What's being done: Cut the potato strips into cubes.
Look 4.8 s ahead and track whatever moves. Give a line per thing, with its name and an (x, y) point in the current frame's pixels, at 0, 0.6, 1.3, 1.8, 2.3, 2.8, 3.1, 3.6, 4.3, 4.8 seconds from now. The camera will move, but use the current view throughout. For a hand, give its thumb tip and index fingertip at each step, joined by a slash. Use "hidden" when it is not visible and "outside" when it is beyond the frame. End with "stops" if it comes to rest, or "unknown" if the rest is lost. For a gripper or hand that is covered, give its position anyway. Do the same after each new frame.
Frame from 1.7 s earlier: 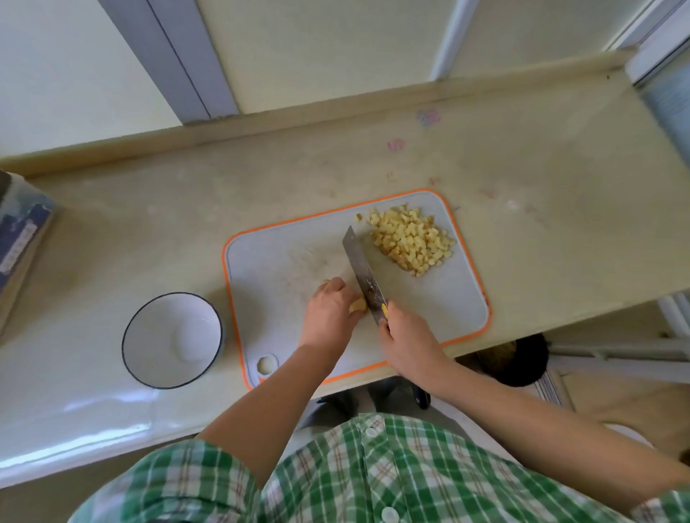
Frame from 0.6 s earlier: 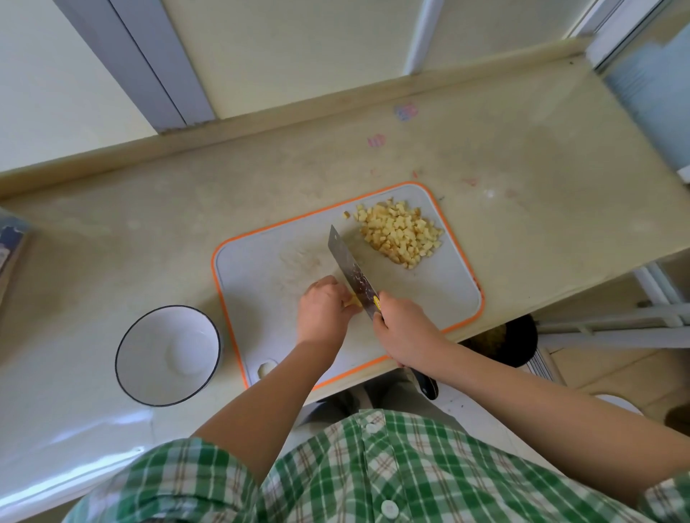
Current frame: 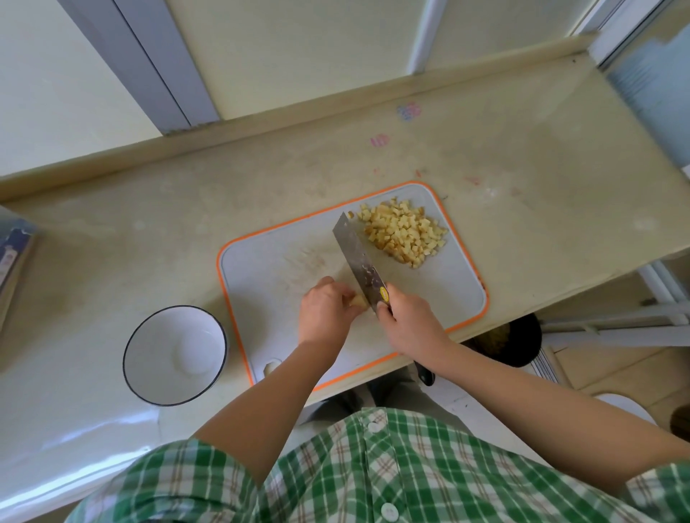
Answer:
cleaver with black handle: (364, 267) (357, 278) (363, 268) (390, 275) (377, 299) (400, 256) (390, 252) (369, 281) (374, 259) (376, 269)
left hand: (363, 302)/(353, 295) (350, 302)/(353, 304) (350, 299)/(351, 305) (327, 288)/(322, 282) (301, 291)/(293, 286) (322, 288)/(317, 284) (358, 287)/(351, 285) (348, 294)/(348, 292) (353, 290)/(343, 284) (358, 290)/(349, 291)
right hand: (377, 300)/(381, 306) (377, 312)/(384, 320) (376, 300)/(379, 306) (412, 303)/(424, 311) (411, 314)/(424, 316) (427, 266)/(445, 267) (422, 265)/(437, 268) (404, 292)/(417, 294) (406, 274)/(417, 278) (407, 284)/(424, 285)

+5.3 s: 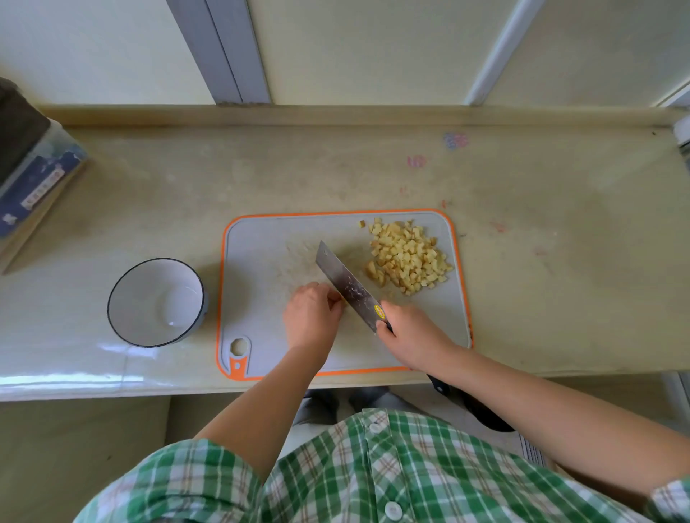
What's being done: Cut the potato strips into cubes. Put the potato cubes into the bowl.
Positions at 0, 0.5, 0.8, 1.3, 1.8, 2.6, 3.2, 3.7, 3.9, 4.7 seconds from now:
cleaver with black handle: (355, 290) (353, 273) (374, 276) (359, 249) (353, 265) (394, 226) (441, 236) (369, 245) (325, 273) (368, 269)
white bowl with dark rim: (156, 302) (156, 302) (156, 302) (156, 302) (156, 302) (156, 302) (156, 302) (156, 302) (156, 302) (259, 263)
left hand: (340, 298)/(337, 298) (318, 292)/(319, 288) (300, 288)/(303, 282) (369, 258)/(379, 269) (345, 265)/(347, 268) (384, 231)/(392, 246) (422, 284)/(412, 252) (289, 275)/(303, 291) (192, 314)/(233, 322) (247, 304)/(259, 291)
right hand: (380, 317)/(391, 325) (375, 300)/(387, 309) (397, 301)/(408, 310) (395, 295)/(392, 281) (401, 268)/(381, 250) (417, 275)/(412, 273) (446, 270)/(462, 274) (388, 280)/(396, 290) (344, 303)/(352, 310) (379, 295)/(384, 308)

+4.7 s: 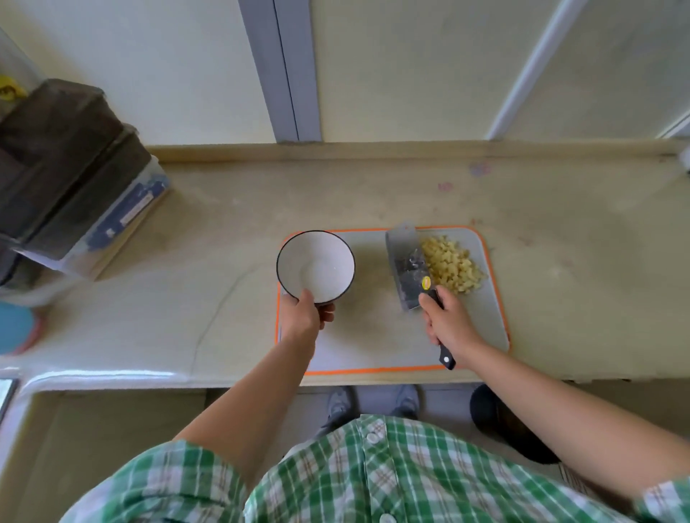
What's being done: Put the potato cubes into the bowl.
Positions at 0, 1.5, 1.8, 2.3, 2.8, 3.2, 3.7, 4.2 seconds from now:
cleaver with black handle: (412, 272) (488, 250) (471, 265) (472, 274) (446, 263) (407, 264) (400, 262) (395, 262)
white bowl with dark rim: (316, 267) (344, 275) (344, 275) (344, 275) (345, 272) (366, 275) stops
pile of potato cubes: (452, 264) (452, 264) (461, 258) (471, 259) (449, 250) (404, 250) (397, 251) (400, 261)
left hand: (306, 302)/(314, 292) (419, 235)/(403, 223) (432, 249)/(416, 233) (436, 260)/(421, 241) (377, 291)/(367, 282) (361, 277)/(356, 264) (356, 270)/(359, 262) (360, 267)/(359, 258)
right hand: (422, 294)/(428, 306) (510, 275)/(503, 271) (490, 283)/(486, 285) (501, 292)/(494, 290) (479, 282)/(484, 274) (435, 271)/(442, 272) (429, 268)/(433, 271) (428, 269)/(425, 273)

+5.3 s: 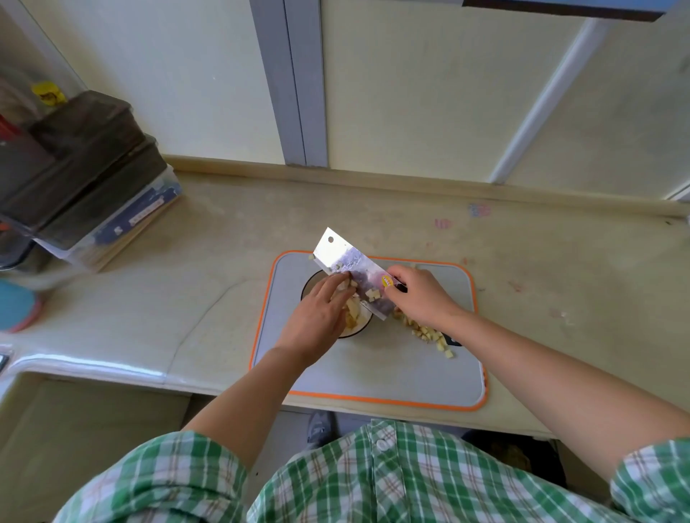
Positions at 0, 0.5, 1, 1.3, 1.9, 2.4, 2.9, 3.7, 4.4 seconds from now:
cleaver with black handle: (360, 275) (353, 274) (360, 285) (369, 281) (368, 287) (369, 283) (390, 274) (420, 265) (428, 308)
white bowl with dark rim: (339, 303) (339, 303) (339, 303) (339, 303) (339, 303) (339, 303) (338, 302) (316, 291) (316, 291)
pile of potato cubes: (351, 311) (351, 311) (351, 311) (351, 311) (351, 311) (351, 311) (351, 311) (351, 311) (466, 313)
left hand: (338, 312)/(352, 289) (346, 328)/(371, 294) (339, 318)/(353, 293) (336, 325)/(336, 310) (330, 300)/(329, 267) (345, 318)/(343, 301) (315, 304)/(300, 294) (357, 299)/(357, 283) (390, 303)/(393, 291)
right hand: (389, 285)/(394, 292) (385, 287)/(389, 292) (391, 296)/(398, 303) (403, 295)/(409, 299) (401, 299)/(407, 304) (403, 298)/(407, 304) (416, 291)/(416, 299) (459, 279)/(441, 269) (471, 312)/(448, 306)

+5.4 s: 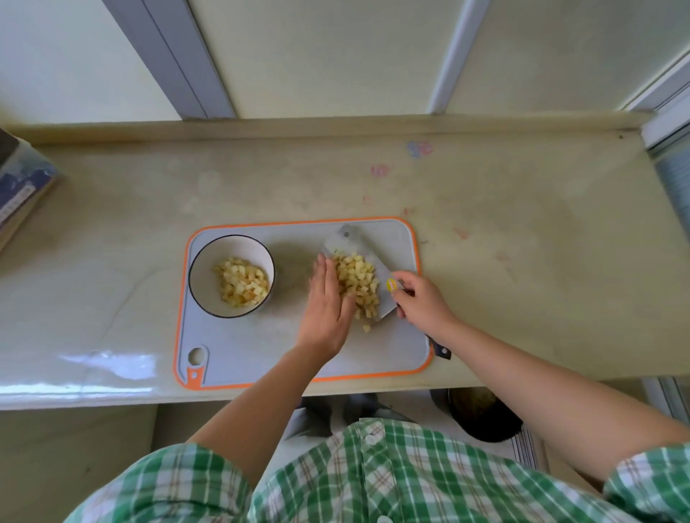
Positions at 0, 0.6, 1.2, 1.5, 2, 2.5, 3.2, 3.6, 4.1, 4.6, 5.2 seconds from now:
cleaver with black handle: (369, 276) (315, 241) (287, 241) (279, 241) (284, 241) (292, 241) (292, 255) (291, 253) (363, 252) (388, 280) (365, 282)
white bowl with dark rim: (232, 276) (233, 273) (264, 288) (262, 289) (262, 289) (262, 289) (262, 289) (262, 289) (267, 286) (244, 284) (244, 284)
pile of potato cubes: (357, 281) (275, 259) (199, 276) (188, 265) (185, 251) (199, 340) (199, 340) (199, 340) (199, 340) (199, 340) (333, 292)
left hand: (348, 288)/(329, 258) (259, 323)/(258, 309) (271, 297)/(276, 270) (270, 322)/(287, 285) (274, 315)/(284, 276) (268, 309)/(276, 280) (267, 268)/(264, 228) (273, 282)/(275, 243) (243, 299)/(234, 293) (205, 303)/(192, 299) (338, 288)/(308, 268)
right hand: (397, 290)/(388, 276) (348, 252)/(344, 237) (323, 256)/(311, 251) (320, 262)/(308, 258) (325, 265)/(311, 258) (329, 263)/(321, 263) (329, 268)/(323, 271) (327, 268)/(320, 270) (386, 266)/(385, 264) (408, 296)/(405, 291) (392, 303)/(390, 301)

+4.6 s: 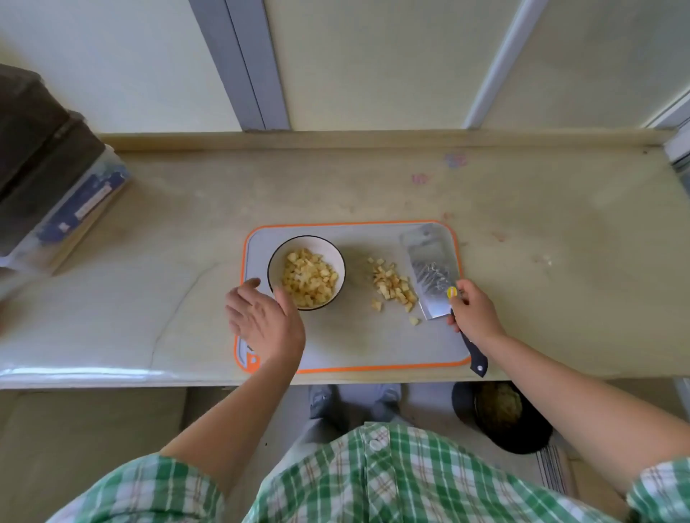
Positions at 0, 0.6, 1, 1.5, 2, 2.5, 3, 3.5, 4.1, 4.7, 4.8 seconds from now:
cleaver with black handle: (432, 276) (411, 278) (409, 267) (395, 236) (331, 254) (331, 247) (334, 241) (331, 236) (326, 235) (335, 241) (336, 241)
pile of potato cubes: (394, 286) (395, 286) (395, 266) (394, 236) (323, 257) (323, 253) (326, 255) (308, 283) stops
left hand: (271, 289)/(257, 287) (391, 280)/(357, 264) (421, 261)/(391, 242) (354, 239)/(356, 226) (292, 264)/(299, 227) (291, 277)/(300, 259) (297, 276)/(308, 252) (296, 291)/(317, 262) (299, 298)/(324, 274) (292, 273)/(304, 249) (293, 278)/(307, 254)
right hand: (453, 291)/(448, 287) (437, 298)/(435, 296) (431, 293)/(427, 292) (425, 255)/(418, 254) (363, 261)/(358, 263) (365, 256)/(361, 259) (368, 251)/(364, 252) (363, 245)/(358, 248) (358, 245)/(354, 247) (367, 249)/(364, 253) (368, 248)/(365, 252)

